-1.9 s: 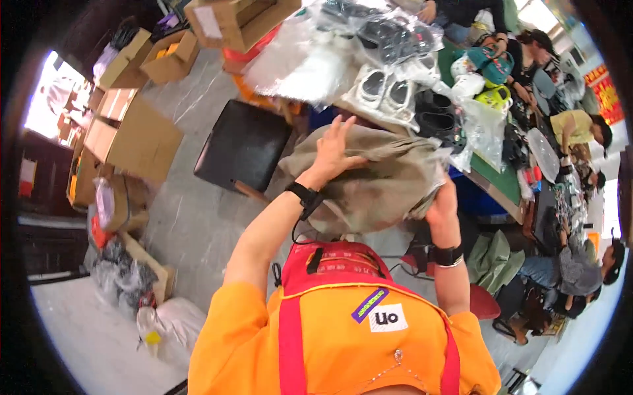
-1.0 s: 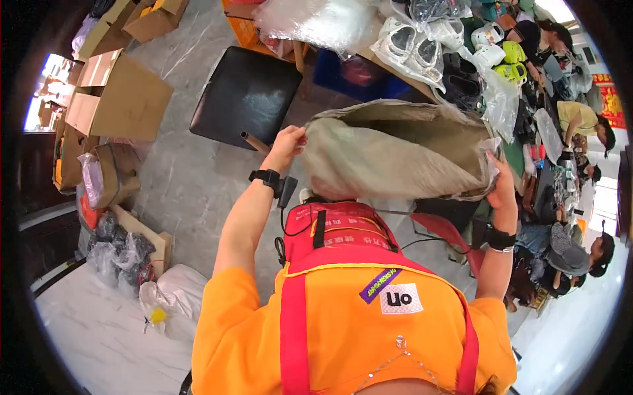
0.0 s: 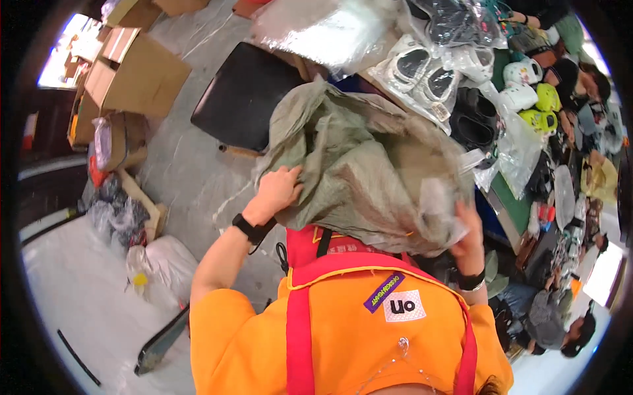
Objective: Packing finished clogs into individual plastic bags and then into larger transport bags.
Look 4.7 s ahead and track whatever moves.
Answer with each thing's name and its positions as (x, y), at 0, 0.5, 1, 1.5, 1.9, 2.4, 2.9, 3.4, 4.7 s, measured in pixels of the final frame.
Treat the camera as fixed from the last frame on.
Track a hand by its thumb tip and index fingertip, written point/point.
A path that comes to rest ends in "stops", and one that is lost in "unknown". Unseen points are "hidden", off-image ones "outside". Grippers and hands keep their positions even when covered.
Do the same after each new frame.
large olive-green woven sack: (364, 166) (322, 155) (286, 148) (288, 127) (271, 98) (273, 122) (272, 121) (265, 125) (265, 137)
left hand: (296, 186)/(293, 170) (236, 242)/(213, 232) (239, 223)/(237, 222) (260, 136)/(255, 122) (219, 78)/(219, 79) (232, 117)/(236, 106) (235, 157)/(234, 132) (209, 147)/(209, 147) (224, 176)/(216, 175)
right hand: (459, 199)/(453, 179) (442, 108)/(432, 86) (384, 87)/(384, 79) (372, 63)/(365, 48) (368, 94)/(364, 62) (316, 91)/(309, 72) (307, 58)/(310, 53) (303, 48)/(310, 43) (306, 75)/(308, 69)

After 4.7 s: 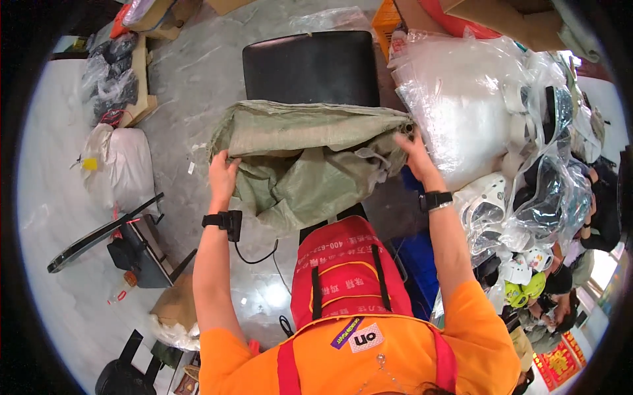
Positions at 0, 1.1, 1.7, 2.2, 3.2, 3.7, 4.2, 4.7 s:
large olive-green woven sack: (309, 158) (312, 170) (307, 168) (328, 187) (333, 181) (318, 178) (315, 186) (325, 195)
left hand: (233, 158)/(226, 149) (235, 153)/(235, 142) (254, 151)/(249, 144) (252, 146)/(247, 141) (254, 150)/(246, 131) (332, 226)/(322, 217) (301, 286)/(298, 285) (284, 274)/(276, 269)
right hand: (402, 134)/(405, 121) (417, 132)/(411, 120) (374, 171)/(372, 160) (388, 260)/(391, 254) (384, 259)/(384, 259) (355, 263)/(354, 253) (324, 208)/(320, 193) (380, 225)/(374, 210)

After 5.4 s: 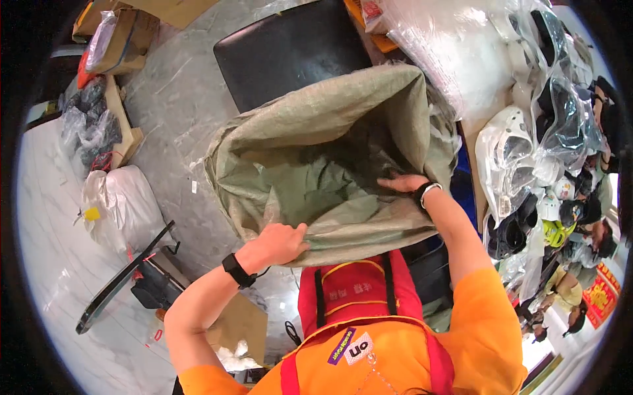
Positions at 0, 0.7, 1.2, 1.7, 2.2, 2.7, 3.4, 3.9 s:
large olive-green woven sack: (334, 166) (331, 149) (324, 144) (316, 122) (316, 129) (319, 126) (342, 127) (362, 147)
left hand: (308, 246)/(294, 236) (242, 159)/(223, 134) (204, 163)/(203, 138) (186, 130)/(188, 104) (222, 148)/(209, 125) (209, 181)/(216, 154) (257, 137)/(255, 126) (254, 132)/(251, 125)
right hand: (388, 187)/(394, 176) (410, 89)/(419, 82) (417, 79)/(434, 72) (415, 39)/(413, 38) (405, 70)/(403, 66) (403, 61)/(390, 66) (361, 161)/(363, 134) (391, 224)/(401, 214)

